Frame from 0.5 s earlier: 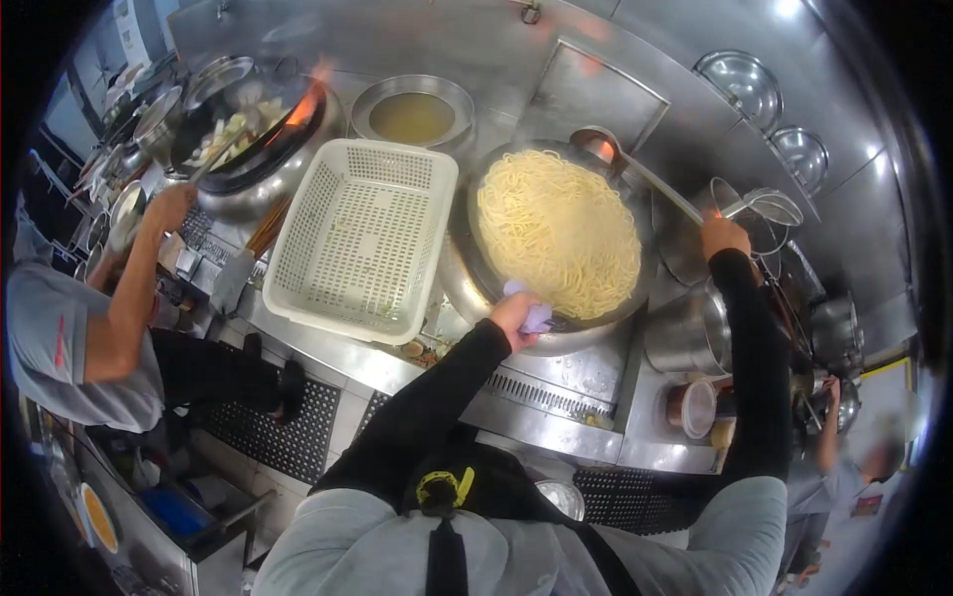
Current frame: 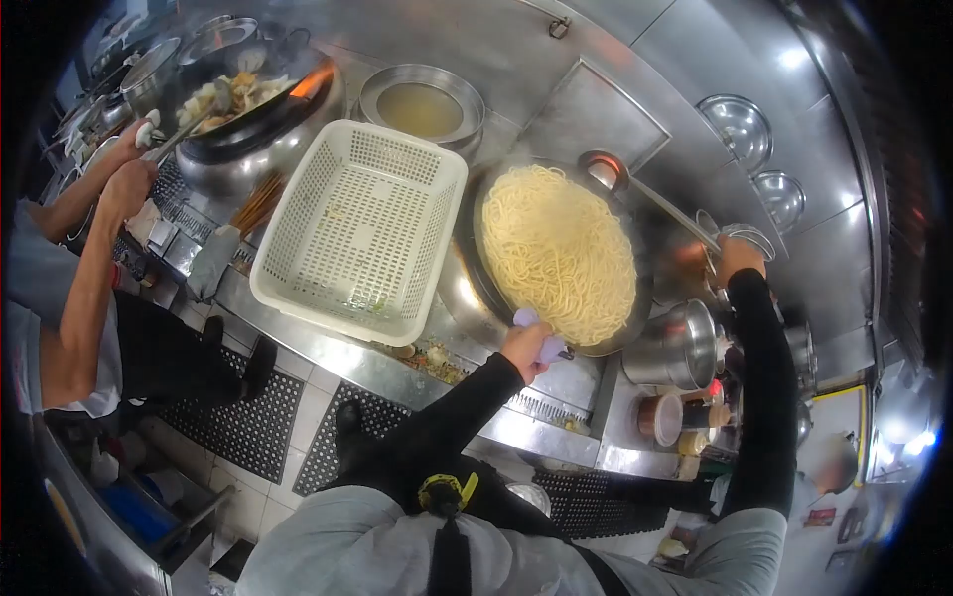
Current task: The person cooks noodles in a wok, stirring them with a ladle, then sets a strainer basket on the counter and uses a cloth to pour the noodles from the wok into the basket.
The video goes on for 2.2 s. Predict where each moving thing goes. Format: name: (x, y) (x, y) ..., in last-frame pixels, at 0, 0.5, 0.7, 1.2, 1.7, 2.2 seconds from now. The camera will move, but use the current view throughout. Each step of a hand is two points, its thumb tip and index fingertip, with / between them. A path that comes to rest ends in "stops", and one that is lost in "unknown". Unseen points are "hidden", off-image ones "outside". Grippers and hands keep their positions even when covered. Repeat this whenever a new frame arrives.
large black wok: (560, 258) (523, 283) (500, 292) (465, 310) (465, 302) (462, 281)
long metal ladle: (652, 197) (645, 207) (638, 211) (607, 203) (598, 191) (607, 167)
purple cloth: (542, 338) (505, 372) (478, 383) (427, 399) (418, 393) (416, 375)
pile of yellow noodles: (557, 253) (522, 280) (497, 292) (439, 299) (398, 278) (357, 258)
left hand: (547, 333)/(549, 327) (512, 365)/(515, 357) (485, 377)/(489, 368) (436, 388)/(437, 384) (423, 378)/(430, 378) (419, 352)/(428, 365)
right hand: (718, 264)/(723, 248) (727, 281)/(729, 266) (727, 283)/(729, 265) (726, 273)/(718, 256) (717, 255)/(710, 236) (738, 229)/(729, 214)

